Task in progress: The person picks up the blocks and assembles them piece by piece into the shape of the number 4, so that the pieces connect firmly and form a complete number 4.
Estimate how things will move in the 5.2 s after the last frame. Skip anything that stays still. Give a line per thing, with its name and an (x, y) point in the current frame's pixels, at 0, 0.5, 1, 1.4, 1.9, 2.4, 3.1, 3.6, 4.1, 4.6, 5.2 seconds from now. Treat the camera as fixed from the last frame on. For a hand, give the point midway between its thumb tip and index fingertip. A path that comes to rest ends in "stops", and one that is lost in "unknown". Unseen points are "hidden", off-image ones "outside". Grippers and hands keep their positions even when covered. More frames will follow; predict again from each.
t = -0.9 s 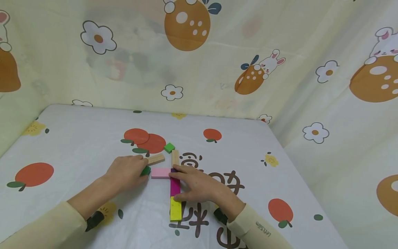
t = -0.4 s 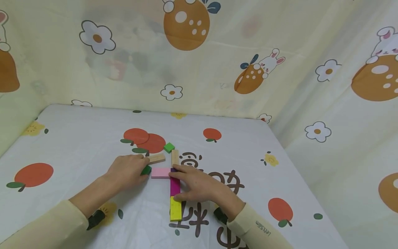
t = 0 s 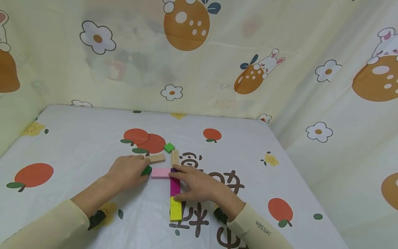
left hand: (155, 172) (156, 172) (161, 179) (162, 185) stops

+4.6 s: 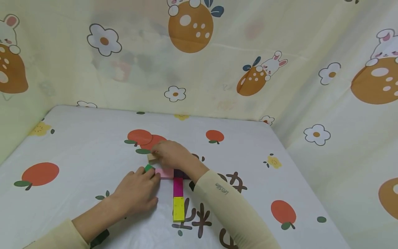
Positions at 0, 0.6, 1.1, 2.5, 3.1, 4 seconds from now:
right hand: (165, 154) (167, 157) (163, 162) (174, 148) stops

